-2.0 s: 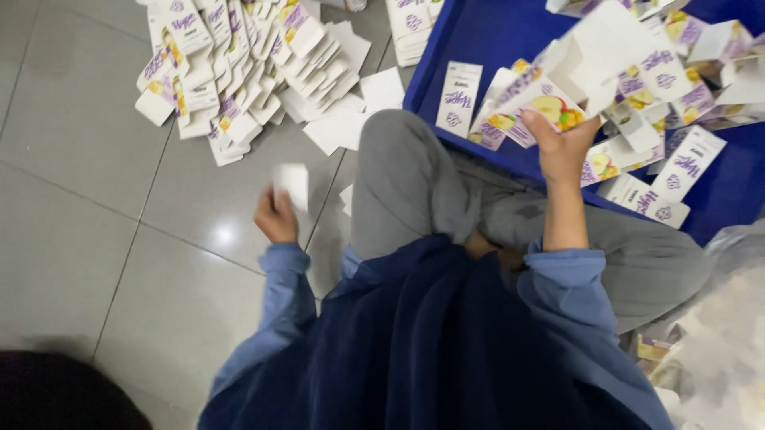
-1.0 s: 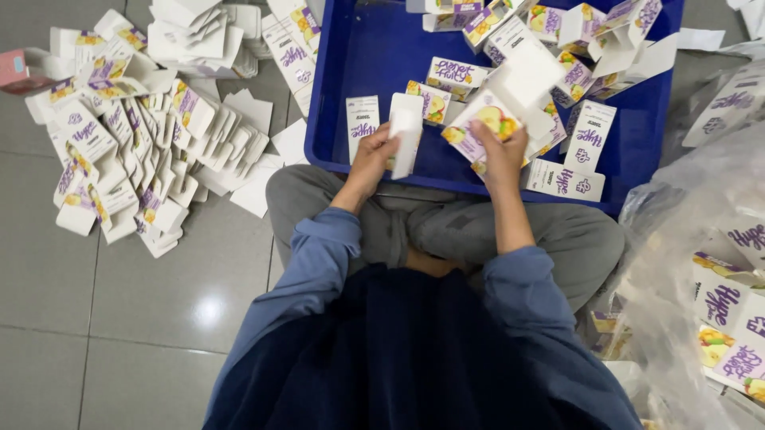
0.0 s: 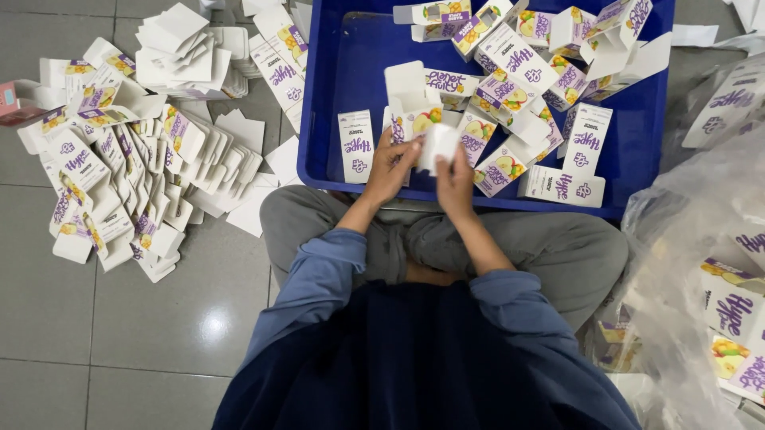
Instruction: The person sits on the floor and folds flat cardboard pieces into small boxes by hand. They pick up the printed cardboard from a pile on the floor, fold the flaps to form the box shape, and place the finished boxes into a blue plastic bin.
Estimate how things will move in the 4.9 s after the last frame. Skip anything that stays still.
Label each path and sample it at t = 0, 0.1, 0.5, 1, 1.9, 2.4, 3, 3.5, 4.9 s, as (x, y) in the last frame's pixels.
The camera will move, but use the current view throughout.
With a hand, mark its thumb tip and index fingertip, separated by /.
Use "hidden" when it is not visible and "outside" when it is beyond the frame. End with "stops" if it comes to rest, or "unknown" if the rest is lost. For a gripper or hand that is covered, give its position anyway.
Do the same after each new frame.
printed Hype fruit carton: (412, 113) (407, 119) (419, 117) (413, 126) (418, 137) (419, 139) (423, 139) (445, 117) (445, 117)
folded white card insert: (439, 147) (471, 138) (507, 96) (460, 145) (430, 139) hidden hidden hidden hidden
left hand: (420, 147)/(425, 140) (416, 152)/(419, 134) (416, 155)/(391, 122) (413, 155)/(404, 119) (410, 152)/(417, 129) (415, 149)/(416, 128) (417, 157)/(418, 123) (395, 166)/(355, 135) (233, 200)/(226, 205)
right hand: (438, 155)/(447, 138) (472, 146)/(480, 127) (519, 105)/(530, 74) (469, 129)/(469, 123) (445, 138)/(432, 135) (428, 142)/(425, 133) (405, 161)/(416, 135) (445, 156)/(494, 129) (444, 174)/(467, 144)

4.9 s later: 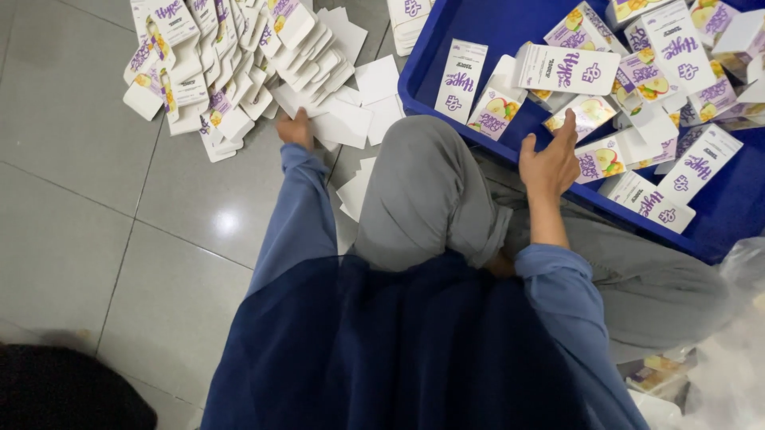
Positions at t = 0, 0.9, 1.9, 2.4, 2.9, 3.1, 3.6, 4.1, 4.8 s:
few white cards: (331, 119) (355, 144) (461, 180) (435, 158) (346, 137) (324, 134) (432, 156) (461, 180) (448, 148)
single white card: hidden (416, 175) (519, 190) (518, 187) (378, 189) (330, 190) stops
left hand: (299, 107)/(290, 111) (344, 161)/(341, 166) (450, 192)/(449, 185) (421, 171)/(419, 170) (329, 155)/(322, 152) (304, 154)/(300, 154) (417, 174)/(408, 153) (438, 181)/(444, 175) (418, 154)/(432, 162)
right hand: (531, 136)/(570, 110) (406, 182)/(426, 130) (503, 187)/(517, 178) (528, 184)/(550, 168) (319, 201)/(315, 189) (333, 197)/(328, 169) (502, 164)/(526, 158) (481, 203)/(457, 195) (556, 167)/(569, 159)

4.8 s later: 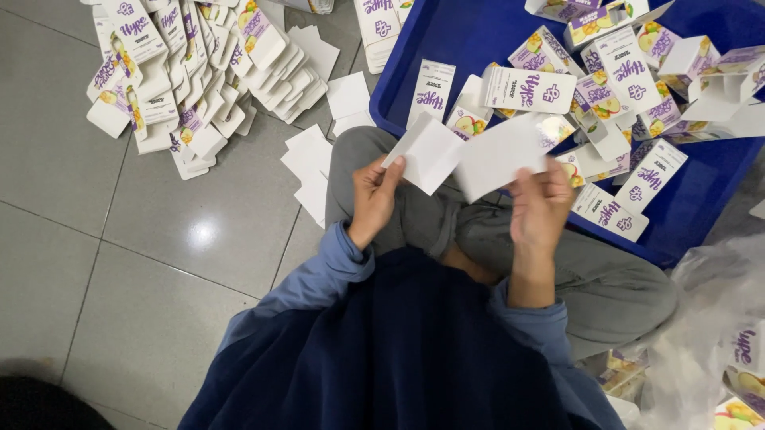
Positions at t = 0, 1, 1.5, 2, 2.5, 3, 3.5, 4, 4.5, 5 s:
few white cards: (427, 153) (426, 192) (511, 158) (506, 151) (502, 157) (504, 154) (472, 161) hidden hidden hidden
stack of white cards: hidden hidden outside outside outside outside (361, 138) (378, 241) (380, 244) (383, 248)
printed Hype fruit carton: (261, 33) (261, 33) (261, 33) (261, 33) (261, 33) (261, 33) (261, 33) (261, 33) (261, 33) (251, 7)
left hand: (398, 158)/(411, 166) (424, 175)/(429, 155) (340, 9)/outside outside outside outside (341, 157)/(330, 156) (375, 254)/(368, 229) (281, 116)/(256, 94) (260, 34)/(261, 43)
right hand: (528, 171)/(539, 163) (450, 163)/(437, 160) (532, 153)/(528, 153) (526, 148)/(527, 155) (523, 152)/(524, 160) (524, 151)/(527, 154) (494, 142)/(490, 146) (382, 244)/(408, 203) (392, 246)/(416, 211) (465, 213)/(473, 188)

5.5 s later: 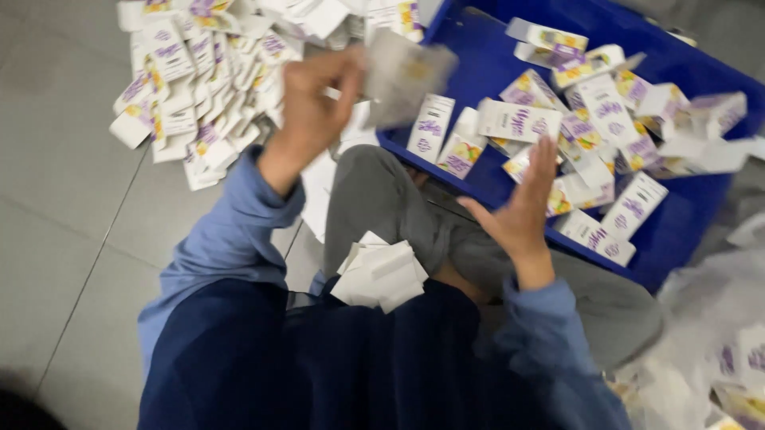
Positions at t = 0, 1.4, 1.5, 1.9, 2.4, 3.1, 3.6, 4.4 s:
printed Hype fruit carton: (404, 78) (516, 113) (509, 115) (509, 141) (497, 158) (521, 126) (511, 134) (511, 135)
left hand: (355, 69)/(362, 75) (501, 125)/(481, 83) (506, 123)/(484, 85) (501, 133)/(501, 95) (501, 140)/(503, 130) (495, 162)/(512, 114) (489, 158)/(510, 106) (483, 158)/(513, 113)
right hand: (458, 195)/(533, 146) (511, 133)/(515, 137) (502, 137)/(507, 140) (544, 134)/(541, 114) (522, 144)/(514, 141) (504, 146)/(562, 126) (523, 141)/(524, 132) (522, 140)/(527, 127)

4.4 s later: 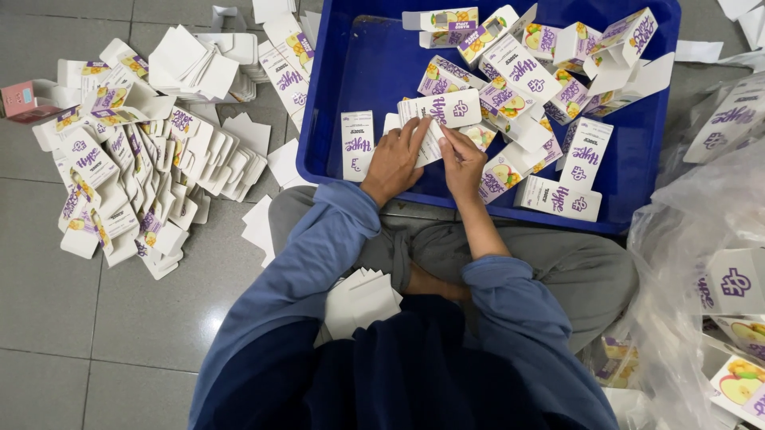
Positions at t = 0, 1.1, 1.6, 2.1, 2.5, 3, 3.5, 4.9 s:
printed Hype fruit carton: (423, 141) (417, 137) (418, 135) (418, 137) (417, 135) (416, 135) (348, 108) (343, 119)
left hand: (417, 163)/(427, 115) (417, 162)/(405, 106) (429, 157)/(405, 110) (425, 159)/(406, 111) (421, 156)/(404, 109) (416, 157)/(406, 109) (351, 105)/(325, 95) (321, 99)/(346, 106)
right hand: (441, 139)/(441, 126) (424, 149)/(430, 133) (427, 144)/(436, 125) (424, 149)/(433, 135) (420, 148)/(429, 126) (418, 149)/(424, 129) (413, 199)/(413, 195) (455, 187)/(451, 171)

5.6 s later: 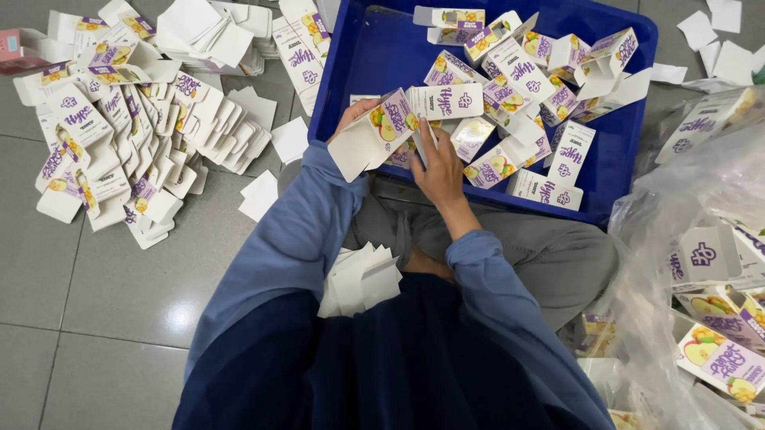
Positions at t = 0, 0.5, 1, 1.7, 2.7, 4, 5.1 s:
printed Hype fruit carton: (377, 131) (380, 114) (385, 117) (400, 123) (391, 125) (384, 125) (446, 157)
folded white card insert: (424, 141) (457, 124) (405, 122) hidden hidden hidden hidden
left hand: (377, 95)/(402, 108) (362, 83)/(385, 99) (363, 71)/(390, 101) (383, 80)/(389, 112) (377, 88)/(401, 116) (378, 80)/(398, 104) (331, 88)/(356, 88)
right hand: (411, 150)/(421, 118) (447, 138)/(467, 104) (418, 131)/(391, 118) (426, 136)/(424, 142) (403, 136)/(404, 147) (395, 133)/(393, 141) (414, 191)/(420, 166)

